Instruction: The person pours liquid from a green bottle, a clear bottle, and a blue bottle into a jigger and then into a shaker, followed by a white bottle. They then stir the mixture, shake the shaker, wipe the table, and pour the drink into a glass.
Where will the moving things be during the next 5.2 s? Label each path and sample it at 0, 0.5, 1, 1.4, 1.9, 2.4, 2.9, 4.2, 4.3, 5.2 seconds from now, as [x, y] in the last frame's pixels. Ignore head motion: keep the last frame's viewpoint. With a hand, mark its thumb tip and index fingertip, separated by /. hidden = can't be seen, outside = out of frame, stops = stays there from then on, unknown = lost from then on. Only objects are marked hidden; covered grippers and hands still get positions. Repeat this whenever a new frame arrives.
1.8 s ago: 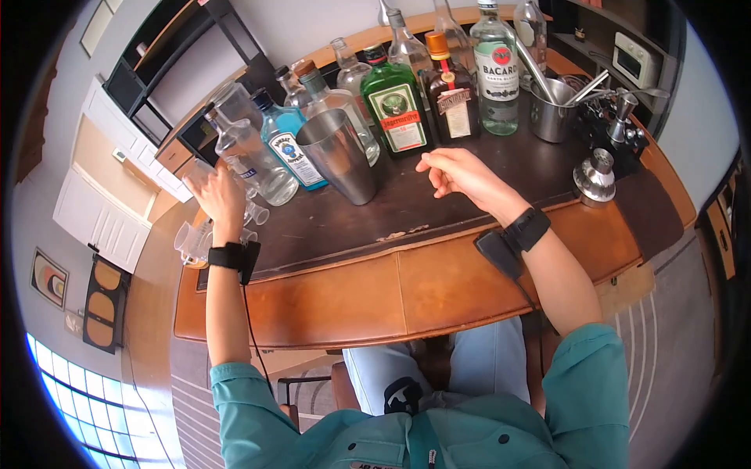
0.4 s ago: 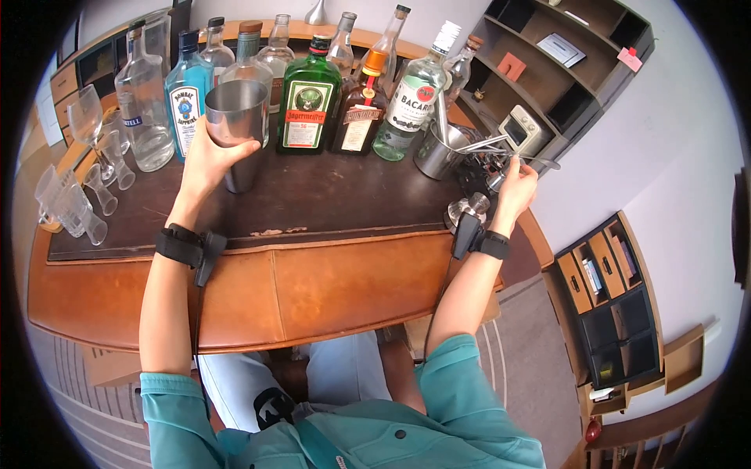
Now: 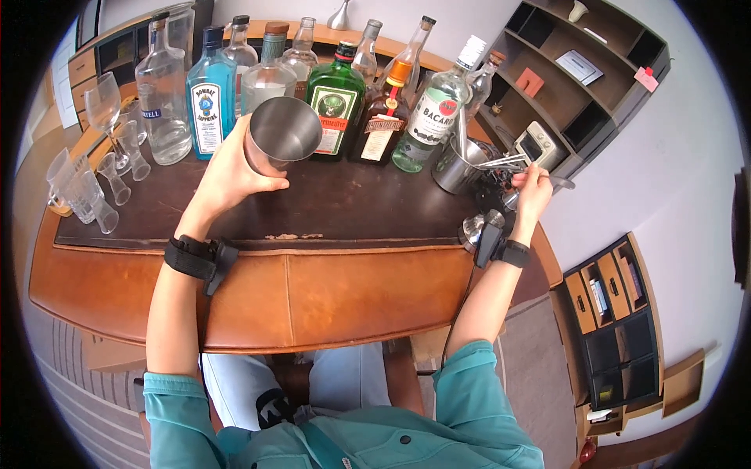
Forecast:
steel cocktail shaker cup: [277, 141] [283, 162] [287, 178] [286, 183] [290, 185] [284, 176] [288, 180] [286, 184] [287, 184] hidden
long twisted bar spoon: [524, 174] [554, 188] [484, 181] [343, 192] [356, 202] [343, 211] [315, 205] [344, 198] [347, 202] [346, 207]
left hand: [284, 182]/[267, 115] [280, 205]/[283, 128] [276, 210]/[288, 139] [268, 207]/[288, 143] [275, 205]/[293, 138] [272, 204]/[280, 141] [269, 207]/[283, 141] [276, 208]/[285, 145] [277, 209]/[285, 145] unknown
right hand: [535, 161]/[524, 171] [587, 193]/[574, 190] [626, 214]/[601, 210] [385, 199]/[379, 199] [349, 226]/[352, 215] [338, 239]/[341, 226] [341, 231]/[344, 219] [346, 227]/[350, 214] [346, 230]/[349, 218] [342, 236]/[348, 221]

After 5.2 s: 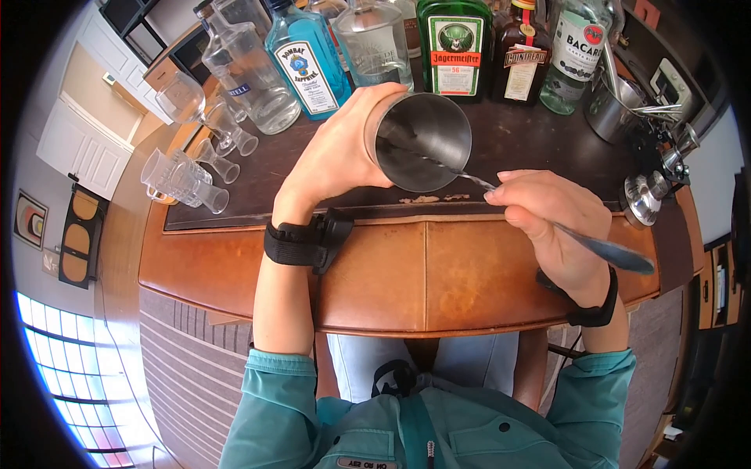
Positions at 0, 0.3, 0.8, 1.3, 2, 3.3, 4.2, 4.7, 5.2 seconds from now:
right hand: [495, 217]/[502, 196] [497, 214]/[505, 192] [498, 217]/[512, 194] [493, 222]/[509, 200] [497, 214]/[510, 194] [495, 212]/[506, 194] [497, 203]/[507, 189] [500, 197]/[506, 189] [504, 192]/[501, 183]

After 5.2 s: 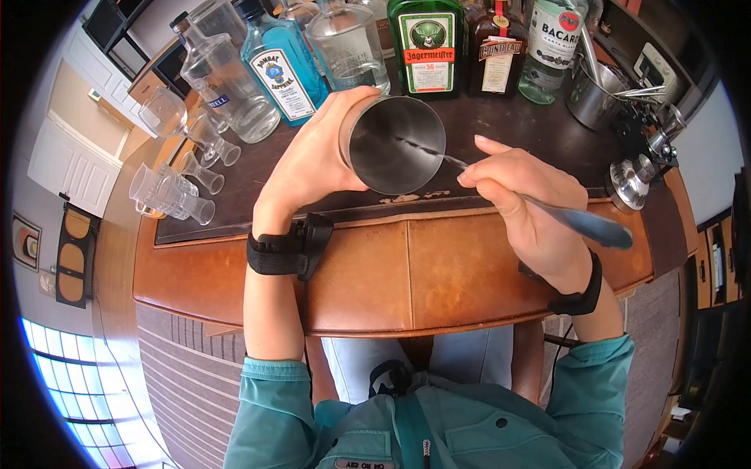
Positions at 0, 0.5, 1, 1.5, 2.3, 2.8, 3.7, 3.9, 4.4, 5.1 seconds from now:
right hand: [475, 186]/[473, 176] [475, 185]/[471, 178] [470, 191]/[476, 182] [464, 206]/[472, 191] [472, 197]/[472, 185] [473, 193]/[468, 184] [465, 202]/[468, 185] [466, 203]/[470, 185] [466, 200]/[469, 183] [465, 207]/[471, 190]

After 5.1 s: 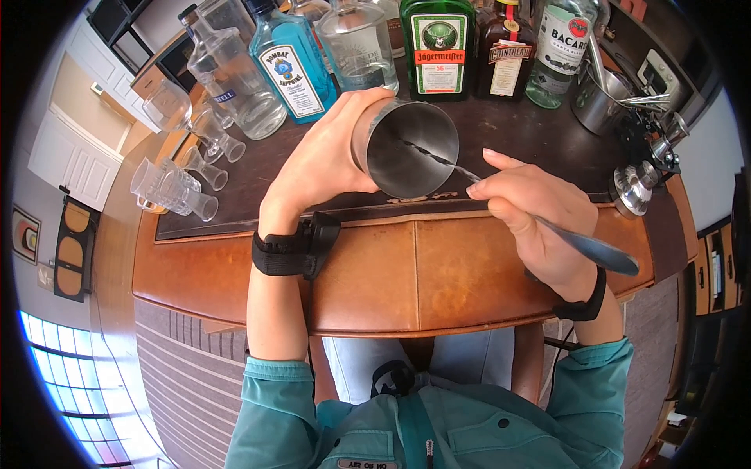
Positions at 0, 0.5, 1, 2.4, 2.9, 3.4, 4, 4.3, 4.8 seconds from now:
steel cocktail shaker cup: [404, 148] [404, 148] [405, 148] [405, 150] [406, 151] [405, 150] [404, 149] [404, 149] [361, 104]
long twisted bar spoon: [495, 189] [497, 189] [495, 194] [495, 188] [499, 182] [502, 181] [502, 182] [500, 181] [506, 145]
right hand: [479, 209]/[485, 192] [478, 210]/[487, 192] [475, 212]/[487, 193] [481, 202]/[487, 187] [499, 184]/[490, 180] [505, 179]/[493, 176] [501, 184]/[493, 178] [502, 182]/[494, 176] [626, 197]/[590, 168]

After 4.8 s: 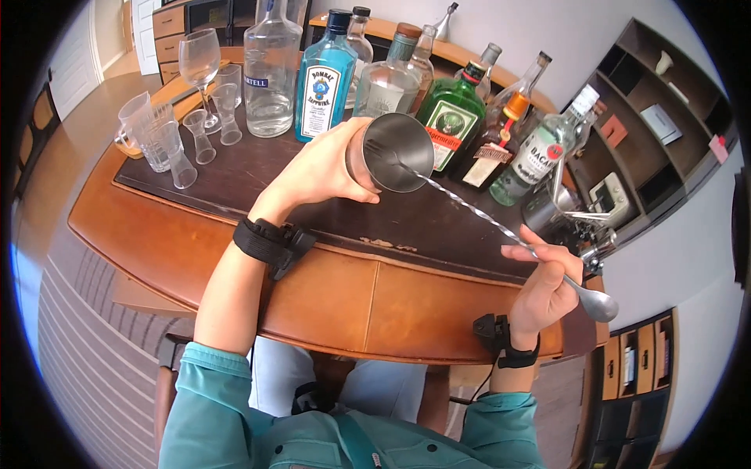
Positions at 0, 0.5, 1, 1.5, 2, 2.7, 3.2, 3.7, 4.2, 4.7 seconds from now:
steel cocktail shaker cup: [387, 155] [369, 147] [369, 148] [372, 148] [376, 150] [369, 146] stops
long twisted bar spoon: [493, 223] [518, 187] [503, 178] [506, 182] [529, 76] [665, 183] [613, 220] [601, 217] [607, 227] [607, 227]
left hand: [372, 195]/[376, 124] [370, 188]/[355, 123] [372, 188]/[359, 125] [373, 190]/[363, 129] [368, 189]/[358, 128] [370, 183]/[364, 123] [369, 181]/[361, 121] [370, 177]/[363, 121] [369, 179]/[366, 123] [371, 179]/[368, 125]
right hand: [558, 265]/[538, 248] [592, 225]/[570, 217] [570, 214]/[548, 214] [578, 198]/[555, 201] [590, 11]/[562, 37] [719, 213]/[700, 206] [646, 213]/[633, 220] [622, 212]/[612, 217] [625, 232]/[616, 236] [562, 278]/[570, 259]

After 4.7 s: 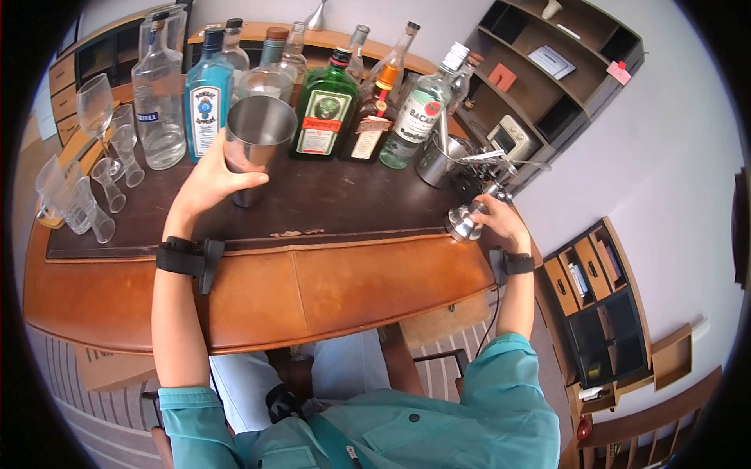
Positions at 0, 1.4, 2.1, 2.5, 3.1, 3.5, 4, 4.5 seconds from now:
steel cocktail shaker cup: [256, 147] [256, 147] [258, 153] [277, 158] [275, 170] [274, 173] [274, 173] [279, 170]
steel shaker strainer lid: [466, 222] [300, 110] [281, 105] [316, 93] [310, 104] [306, 107] [304, 111] [310, 104]
left hand: [263, 178]/[251, 130] [271, 192]/[259, 138] [273, 182]/[254, 138] [289, 178]/[270, 129] [293, 181]/[275, 145] [292, 180]/[273, 153] [291, 175]/[274, 146] [294, 179]/[275, 147]
right hand: [470, 217]/[474, 198] [300, 109]/[306, 76] [274, 101]/[269, 76] [320, 73]/[292, 76] [321, 71]/[289, 80] [316, 63]/[295, 77] [342, 52]/[322, 63] [323, 59]/[297, 77]

